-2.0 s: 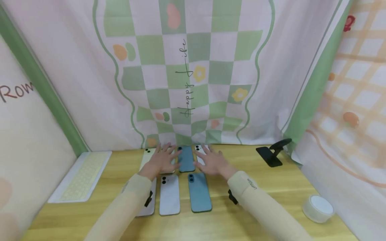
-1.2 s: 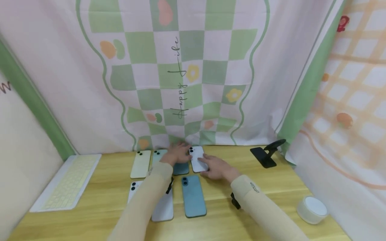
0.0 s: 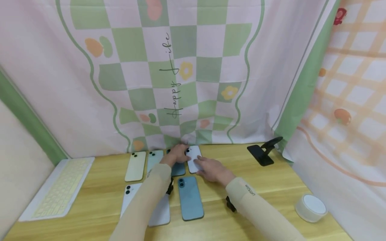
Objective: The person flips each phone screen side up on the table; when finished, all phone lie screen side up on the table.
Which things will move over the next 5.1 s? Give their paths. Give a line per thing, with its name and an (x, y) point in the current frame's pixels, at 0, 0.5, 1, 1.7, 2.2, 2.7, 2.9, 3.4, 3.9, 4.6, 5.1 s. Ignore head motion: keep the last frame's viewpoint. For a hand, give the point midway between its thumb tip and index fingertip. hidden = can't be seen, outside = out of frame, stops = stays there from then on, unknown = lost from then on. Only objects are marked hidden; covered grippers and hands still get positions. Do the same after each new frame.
left hand: (198, 152) (196, 147) (196, 147) (195, 148) (196, 144) (199, 144) (198, 143) (203, 142) (203, 156) (204, 160) (205, 161)
right hand: (203, 166) (203, 166) (204, 165) (205, 161) (204, 154) (204, 158) (203, 158) (210, 157) stops

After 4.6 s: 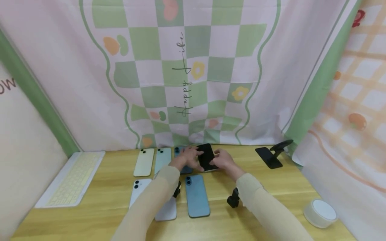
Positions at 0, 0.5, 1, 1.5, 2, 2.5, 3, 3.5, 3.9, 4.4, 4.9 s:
left hand: (212, 160) (212, 160) (197, 156) (188, 155) (188, 156) (187, 153) (186, 148) (185, 150) (185, 150) (182, 147) (188, 142)
right hand: (220, 158) (220, 159) (201, 158) (192, 166) (190, 167) (190, 167) (190, 165) (191, 165) (191, 166) (197, 157) (200, 154)

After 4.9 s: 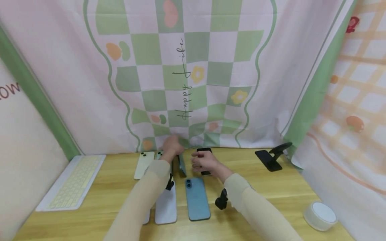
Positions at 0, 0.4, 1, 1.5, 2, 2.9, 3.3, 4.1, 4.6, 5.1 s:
dark blue phone: (182, 163) (184, 164) (188, 162) (189, 160) (187, 161) stops
left hand: (188, 144) (191, 147) (197, 145) (197, 156) (193, 163) (192, 164) (188, 159) (170, 158) stops
right hand: (200, 157) (198, 159) (200, 158) (203, 160) (198, 160) (194, 163) (192, 158) (172, 168) (172, 173) (172, 173)

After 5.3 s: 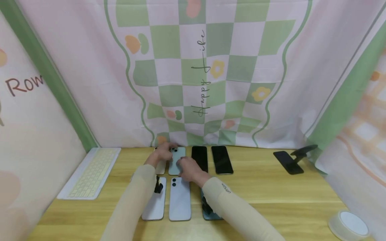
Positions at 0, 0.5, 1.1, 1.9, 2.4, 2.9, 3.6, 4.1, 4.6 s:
left hand: (182, 153) (181, 148) (181, 150) (179, 147) (182, 145) (189, 142) (188, 155) (188, 160) (187, 161)
right hand: (186, 170) (186, 168) (186, 167) (188, 160) (190, 159) (190, 158) (196, 161) (194, 160) (191, 159)

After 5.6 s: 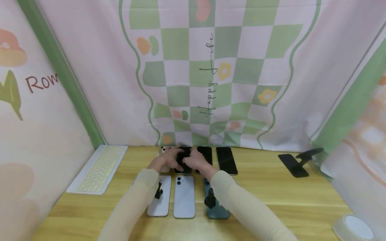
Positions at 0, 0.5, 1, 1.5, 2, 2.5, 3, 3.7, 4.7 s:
left hand: (191, 159) (174, 154) (171, 152) (170, 153) (170, 153) (166, 149) (167, 149) (166, 149) (169, 146)
right hand: (195, 153) (181, 157) (174, 163) (174, 166) (174, 168) (175, 167) (175, 167) (174, 160) (176, 160)

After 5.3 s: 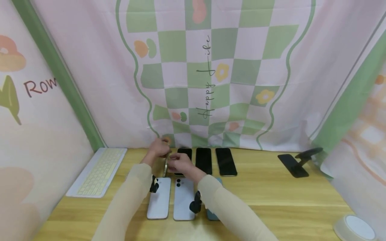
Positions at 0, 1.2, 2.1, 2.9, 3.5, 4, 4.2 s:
left hand: (177, 147) (176, 160) (171, 161) (168, 161) (176, 158) (209, 177) (215, 186)
right hand: (176, 160) (182, 162) (172, 161) (171, 162) (187, 164) (214, 186) (221, 194)

